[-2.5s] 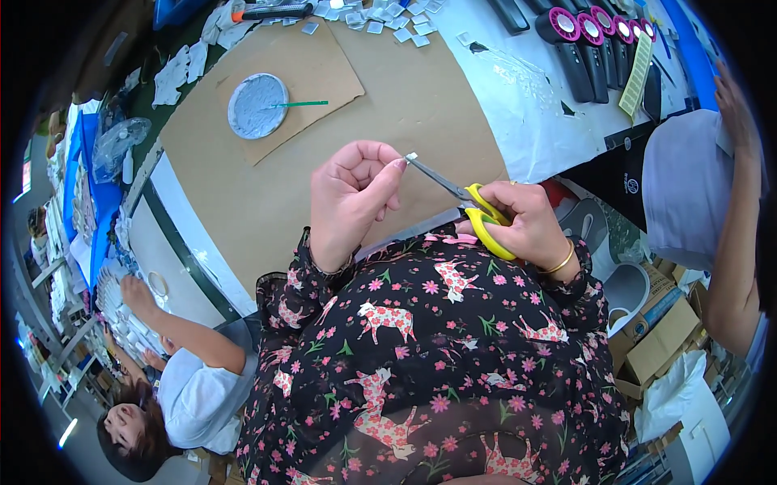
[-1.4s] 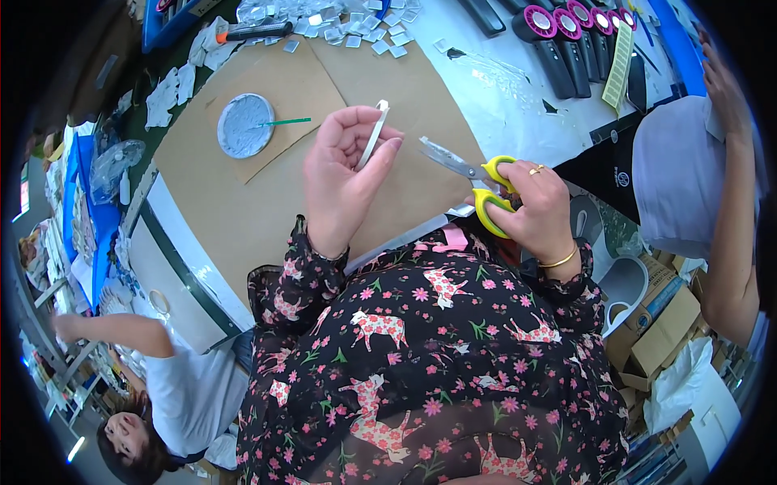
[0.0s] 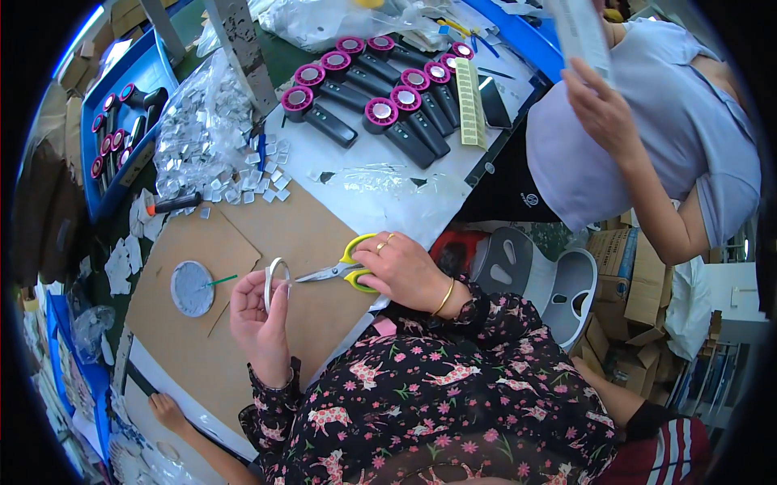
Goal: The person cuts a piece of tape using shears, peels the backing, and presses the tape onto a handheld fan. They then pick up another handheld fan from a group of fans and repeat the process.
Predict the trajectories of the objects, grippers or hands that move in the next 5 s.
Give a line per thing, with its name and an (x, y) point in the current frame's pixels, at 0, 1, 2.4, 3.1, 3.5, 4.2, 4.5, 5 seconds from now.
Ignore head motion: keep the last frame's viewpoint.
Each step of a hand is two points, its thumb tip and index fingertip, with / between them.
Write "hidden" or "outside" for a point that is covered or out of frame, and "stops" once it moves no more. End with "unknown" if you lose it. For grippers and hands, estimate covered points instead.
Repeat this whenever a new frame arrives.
yellow-handled scissors: (342, 268) (379, 263) (379, 263) (345, 262) (350, 265) (366, 278) (360, 283) (360, 285)
thin white tape roll: (277, 285) (317, 275) (298, 287) (293, 282) (296, 285) (301, 284) (302, 285) (308, 286)
left hand: (281, 287)/(266, 274) (325, 277)/(311, 256) (292, 291)/(288, 275) (284, 286)/(284, 274) (288, 292)/(289, 282) (290, 284)/(291, 276) (292, 287)/(294, 280) (294, 287)/(298, 281)
right hand: (364, 277)/(359, 257) (347, 275)/(348, 269) (402, 192)/(407, 185) (373, 261)/(369, 244) (376, 271)/(368, 249) (381, 289)/(376, 267) (378, 294)/(373, 270) (374, 298)/(372, 271)

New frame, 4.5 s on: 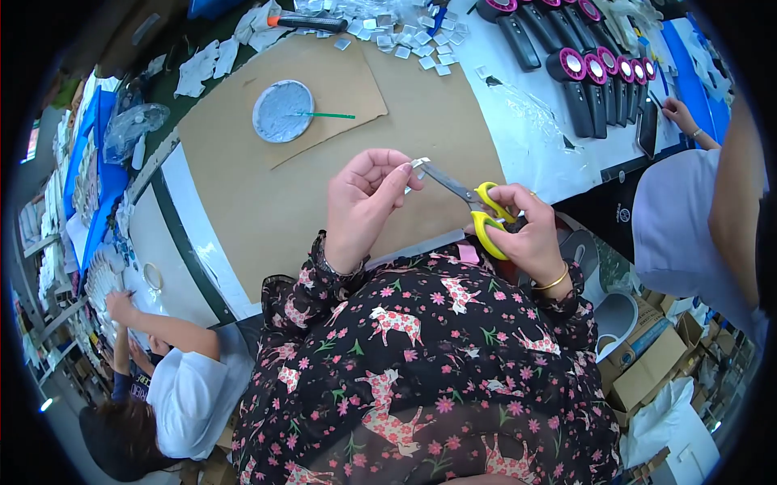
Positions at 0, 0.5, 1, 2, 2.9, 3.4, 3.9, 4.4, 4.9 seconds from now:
yellow-handled scissors: (476, 202) (474, 205) (473, 206) (487, 199) (490, 190) (481, 161) (475, 164) stops
thin white tape roll: (415, 171) (422, 175) (418, 172) (410, 167) (408, 162) (402, 152) (405, 155) (419, 166) (419, 171)
right hand: (480, 223)/(488, 197) (475, 225)/(486, 198) (475, 226)/(486, 200) (494, 218)/(506, 197) (501, 203)/(504, 182) (495, 178)/(499, 153) (500, 170)/(500, 158) (484, 174)/(486, 172) (460, 186)/(463, 180)

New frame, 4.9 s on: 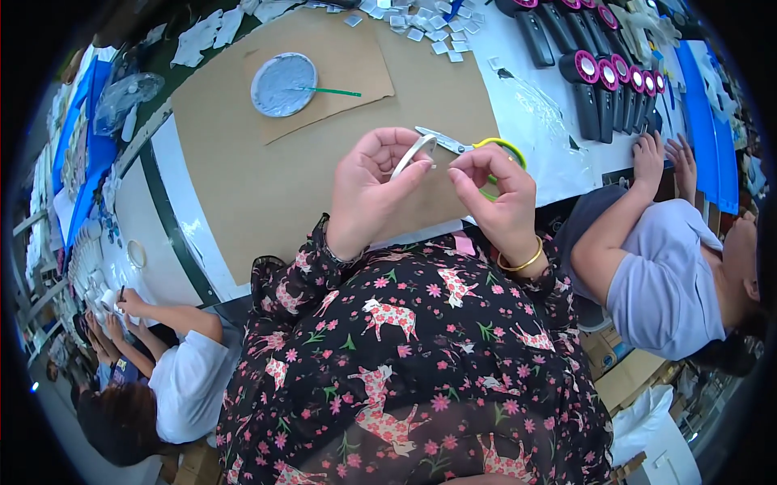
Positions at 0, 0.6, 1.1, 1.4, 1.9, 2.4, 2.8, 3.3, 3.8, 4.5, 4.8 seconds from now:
thin white tape roll: (414, 156) (417, 160) (415, 157) (414, 155) (415, 159) (412, 160) (410, 160) (404, 165) (412, 172) (414, 174) (418, 175)
right hand: (455, 175)/(459, 169) (448, 179)/(455, 175) (449, 181)/(454, 176) (485, 156)/(488, 155) (561, 131)/(562, 128) (553, 127)/(555, 126) (556, 128)/(556, 128) (524, 149)/(528, 151) (526, 152)/(524, 159) stops

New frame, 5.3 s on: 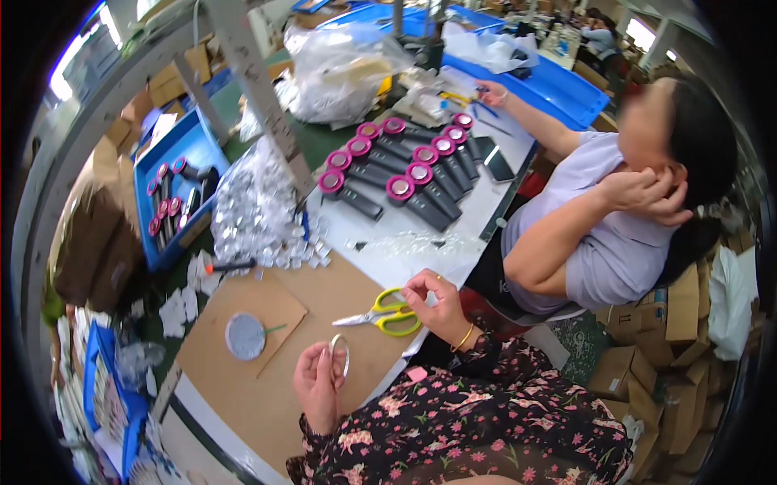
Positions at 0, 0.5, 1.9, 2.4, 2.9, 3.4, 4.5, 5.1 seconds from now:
yellow-handled scissors: (379, 315) (379, 315) (379, 315) (379, 315) (373, 315) (377, 316) (387, 341) (388, 335)
thin white tape roll: (339, 356) (346, 354) (366, 340) (366, 349) (344, 351) (344, 351) (341, 347) (333, 353)
left hand: (324, 352)/(325, 347) (334, 352)/(336, 346) (358, 358)/(358, 350) (359, 361)/(358, 355) (334, 356)/(334, 352) (335, 358)/(335, 354) (326, 354)/(328, 350) (326, 362)/(324, 359)
right hand: (403, 292)/(405, 293) (374, 333)/(375, 328) (367, 346)/(369, 343) (369, 354)/(373, 349) (391, 317)/(387, 303) (396, 323)/(388, 303) (396, 354)/(390, 331) (401, 345)/(397, 324)

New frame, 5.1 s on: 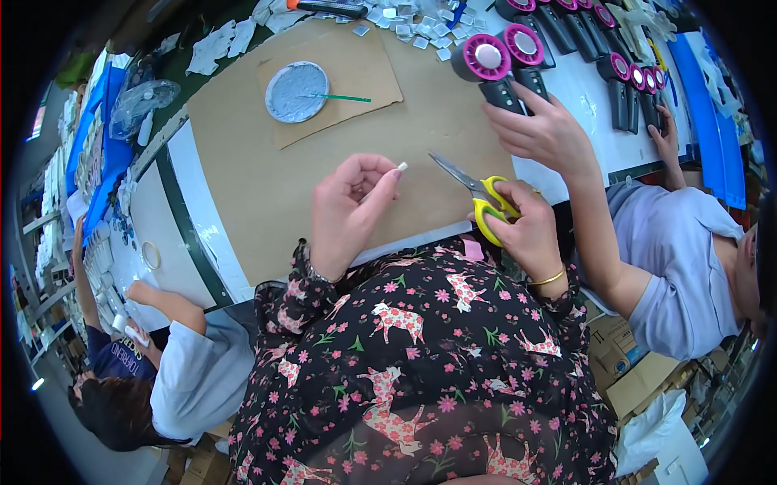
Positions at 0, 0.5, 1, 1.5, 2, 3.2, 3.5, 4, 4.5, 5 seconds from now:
yellow-handled scissors: (481, 194) (513, 170) (454, 119) (495, 134) (492, 133) (504, 148) stops
thin white tape roll: (401, 169) (418, 163) (428, 152) stops
pair of black and pink handheld fans: (510, 75) (510, 75) (510, 75) (510, 75) (207, 203) (147, 264) (153, 222) (161, 250) stops
pair of black and pink handheld fans: (545, 22) (545, 22) (545, 22) (545, 22) (545, 22) (545, 22) (545, 22) (530, 14) (521, 10) (525, 6)
left hand: (396, 177)/(394, 171) (435, 204)/(451, 187) (328, 145)/(344, 123) (263, 228)/(264, 234) (264, 168)/(230, 183) (166, 250)/(155, 254) (161, 216)/(140, 229) (370, 156)/(359, 129) (406, 157)/(410, 132) (444, 119)/(450, 103)
right hand: (483, 213)/(496, 190) (510, 189)/(527, 169) (288, 116)/(266, 123) (289, 175)/(268, 192) (482, 143)/(482, 134) (457, 171)/(460, 166) (464, 176)/(471, 172) (512, 48)/(526, 33) (509, 36)/(531, 25) (509, 23)/(526, 15)

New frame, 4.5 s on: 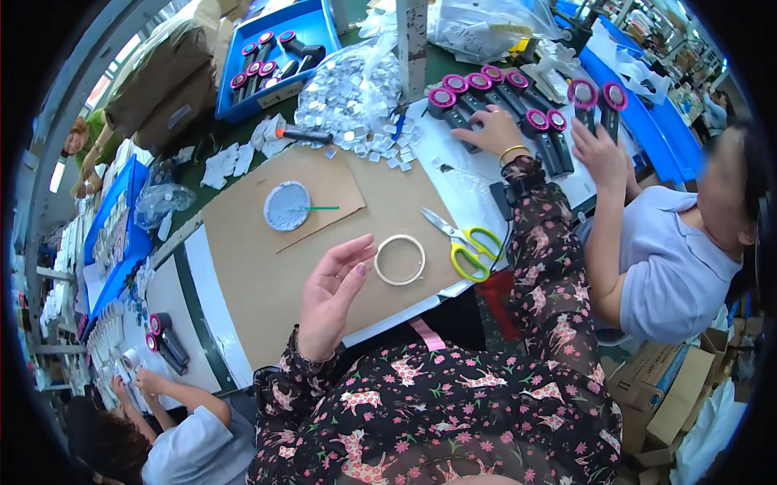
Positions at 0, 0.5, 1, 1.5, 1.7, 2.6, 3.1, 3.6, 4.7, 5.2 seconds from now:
pair of black and pink handheld fans: (459, 107) (463, 102) (252, 248) (194, 311) (189, 311) (181, 320) (186, 311) (184, 308) (171, 315) (171, 315)
pair of black and pink handheld fans: (499, 91) (499, 91) (499, 91) (499, 91) (499, 91) (474, 100) (467, 81) (226, 263) (193, 306) (178, 305)
left hand: (360, 264)/(365, 243) (391, 226)/(399, 211) (272, 285)/(278, 267) (198, 320)/(206, 316) (197, 313)/(200, 310) (225, 301)/(209, 295) (218, 307)/(193, 305) (199, 322)/(181, 318) (214, 316)/(197, 314) (198, 314)/(182, 313)
right hand: (458, 137)/(476, 119) (456, 124)/(471, 111) (282, 270)/(276, 242) (215, 335)/(211, 316) (215, 340)/(210, 321) (449, 126)/(473, 118) (441, 114)/(453, 102) (234, 290)/(239, 272) (360, 159)/(367, 148) (511, 135)/(528, 131)

